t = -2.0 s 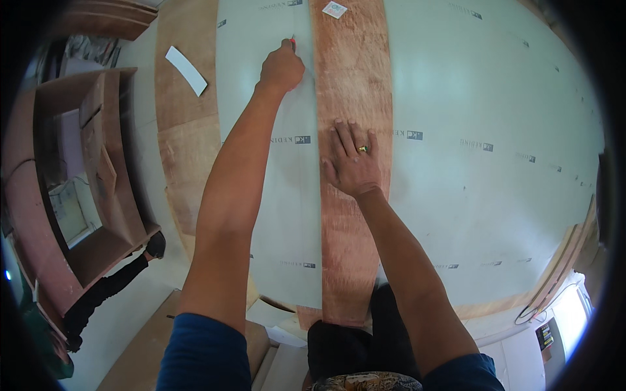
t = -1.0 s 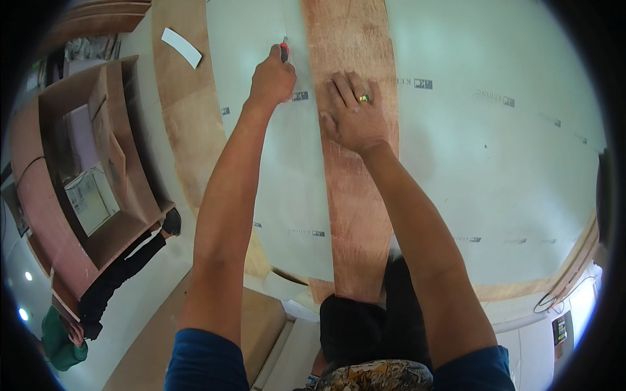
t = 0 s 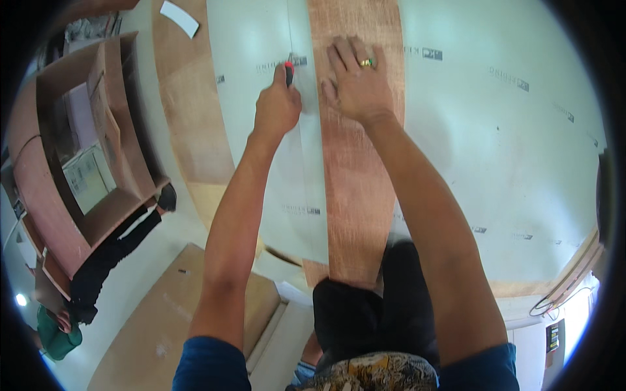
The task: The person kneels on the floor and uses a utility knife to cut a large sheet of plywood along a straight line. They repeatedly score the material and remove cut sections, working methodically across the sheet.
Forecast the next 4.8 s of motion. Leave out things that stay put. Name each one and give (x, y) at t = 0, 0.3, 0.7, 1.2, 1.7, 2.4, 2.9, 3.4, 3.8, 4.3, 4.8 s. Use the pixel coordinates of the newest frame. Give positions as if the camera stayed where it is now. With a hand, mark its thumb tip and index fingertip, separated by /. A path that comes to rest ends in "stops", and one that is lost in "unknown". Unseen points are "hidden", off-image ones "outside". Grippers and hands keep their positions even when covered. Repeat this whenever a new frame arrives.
red and black utility knife: (290, 73) (291, 92) (294, 112) (298, 145) (300, 175) (305, 213) (299, 252) (253, 194) (232, 216) (288, 216) (312, 211)
pale green laminate sheet section: (249, 39) (249, 39) (249, 39) (249, 39) (249, 39) (249, 39) (249, 39) (278, 144) (262, 177) (258, 200) (258, 200)
left hand: (296, 90)/(284, 70) (296, 106)/(285, 83) (296, 128)/(284, 104) (300, 161)/(289, 137) (304, 194)/(292, 171) (307, 227)/(296, 207) (303, 263)/(291, 243) (260, 202)/(252, 199) (241, 221)/(234, 219) (296, 222)/(286, 215) (318, 218)/(305, 204)
right hand: (329, 79)/(335, 49) (330, 75)/(335, 45) (326, 75)/(331, 43) (327, 74)/(333, 41) (327, 70)/(332, 39) (329, 66)/(333, 37) (328, 68)/(333, 39) (341, 164)/(323, 139) (347, 169)/(325, 140) (338, 178)/(294, 144) (334, 185)/(289, 149)

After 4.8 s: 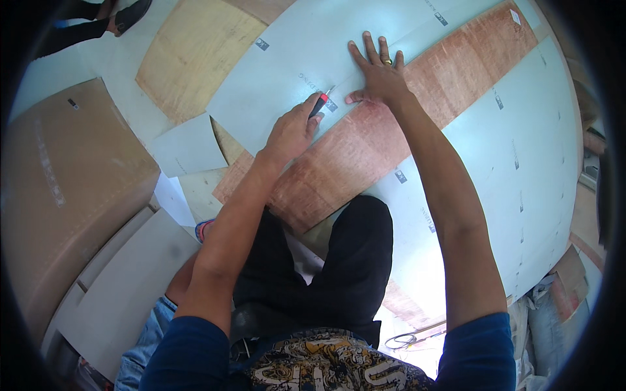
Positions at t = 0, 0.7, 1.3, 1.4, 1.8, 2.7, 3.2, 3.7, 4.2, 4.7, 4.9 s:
red and black utility knife: (318, 106) (327, 102) (291, 128) (287, 129) (258, 119) (284, 139) (305, 153) (322, 126) (301, 145) (291, 147) (303, 135)
pale green laminate sheet section: (331, 37) (331, 37) (331, 37) (331, 37) (331, 37) (311, 56) (306, 45) (261, 56) (304, 61) (299, 54) (299, 54)
left hand: (319, 116)/(317, 95) (316, 116)/(322, 92) (285, 139)/(290, 116) (281, 141)/(286, 117) (270, 125)/(267, 120) (288, 145)/(282, 134) (303, 170)/(296, 147) (321, 139)/(316, 118) (300, 157)/(293, 139) (290, 161)/(285, 145) (300, 149)/(297, 130)

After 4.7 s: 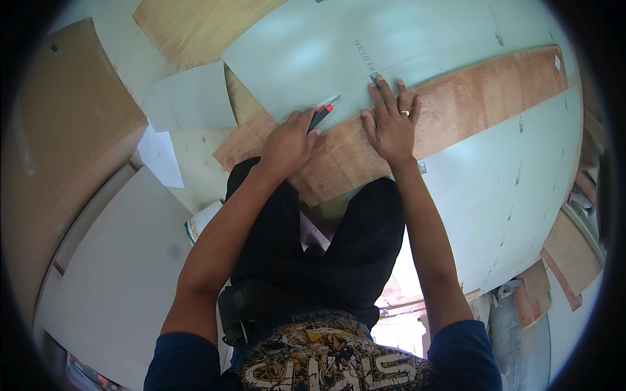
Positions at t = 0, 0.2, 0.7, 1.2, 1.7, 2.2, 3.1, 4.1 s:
red and black utility knife: (320, 115) (337, 105) (348, 93) (335, 71) (268, 127) (101, 247) (99, 180) (351, 93)
light grey cabinet panel: (122, 269) (122, 269) (122, 269) (122, 269) (129, 276) (136, 263) (139, 253) (139, 252)
left hand: (317, 131)/(312, 111) (332, 120)/(330, 98) (343, 108)/(343, 87) (325, 93)/(330, 78) (254, 145)/(254, 127) (105, 245)/(99, 243) (106, 187)/(104, 192) (343, 107)/(347, 83)
right hand: (366, 111)/(376, 90) (366, 109)/(381, 88) (364, 110)/(380, 88) (353, 102)/(368, 76) (387, 106)/(400, 83) (389, 96)/(401, 74) (413, 104)/(415, 81) (386, 84)/(397, 62)

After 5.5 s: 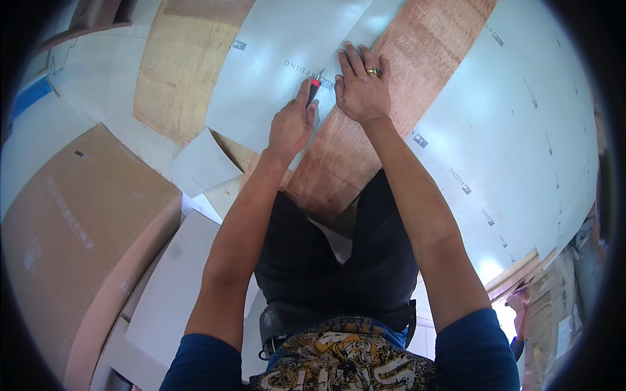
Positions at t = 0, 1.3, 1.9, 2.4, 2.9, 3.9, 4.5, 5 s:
red and black utility knife: (312, 92) (312, 89) (302, 87) (308, 99) (305, 100) (288, 131) (311, 95) (311, 92)
left hand: (311, 106)/(305, 81) (305, 108)/(313, 79) (299, 102)/(304, 78) (306, 114)/(304, 85) (298, 121)/(301, 91) (282, 152)/(284, 122) (308, 115)/(304, 85) (311, 107)/(307, 77)

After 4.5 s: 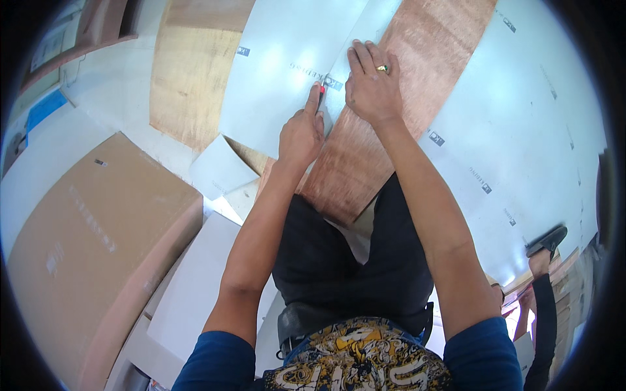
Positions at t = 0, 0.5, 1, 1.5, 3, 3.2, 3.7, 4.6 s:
red and black utility knife: (320, 97) (320, 94) (322, 92) (322, 96) (239, 141) (238, 146) (237, 165) (245, 166)
pale green laminate sheet section: (301, 24) (301, 24) (301, 24) (301, 24) (283, 26) (274, 28) (251, 58) (272, 51)
left hand: (318, 117)/(313, 87) (321, 109)/(315, 79) (321, 108)/(315, 77) (320, 115)/(316, 82) (253, 137)/(248, 137) (254, 142)/(246, 140) (251, 155)/(240, 155) (254, 167)/(250, 164)
right hand: (353, 78)/(353, 51) (352, 78)/(353, 52) (353, 78)/(353, 51) (352, 79)/(353, 52) (355, 76)/(355, 51) (351, 78)/(354, 53) (321, 127)/(318, 98) (250, 70)/(224, 56)

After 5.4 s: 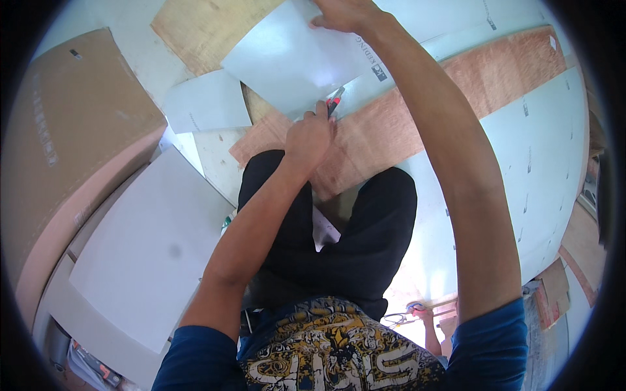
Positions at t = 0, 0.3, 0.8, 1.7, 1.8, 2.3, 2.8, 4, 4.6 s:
red and black utility knife: (331, 107) (329, 105) (283, 130) (323, 112) (321, 116) (301, 125) (354, 85) (355, 77) (363, 70)
pale green laminate sheet section: (367, 29) (370, 30) (370, 30) (372, 28) (369, 28) (382, 24) (386, 9) stops
left hand: (332, 120)/(320, 108) (327, 119)/(315, 112) (288, 140)/(277, 137) (320, 128)/(307, 122) (321, 128)/(307, 124) (298, 140)/(284, 134) (357, 98)/(352, 78) (347, 90)/(353, 65) (354, 81)/(362, 56)
right hand: (317, 21)/outside (355, 60)/(354, 23) (356, 57)/(357, 28) (304, 15)/outside (310, 9)/outside outside (449, 53)/(458, 41) (434, 67)/(450, 54) (437, 64)/(448, 49)

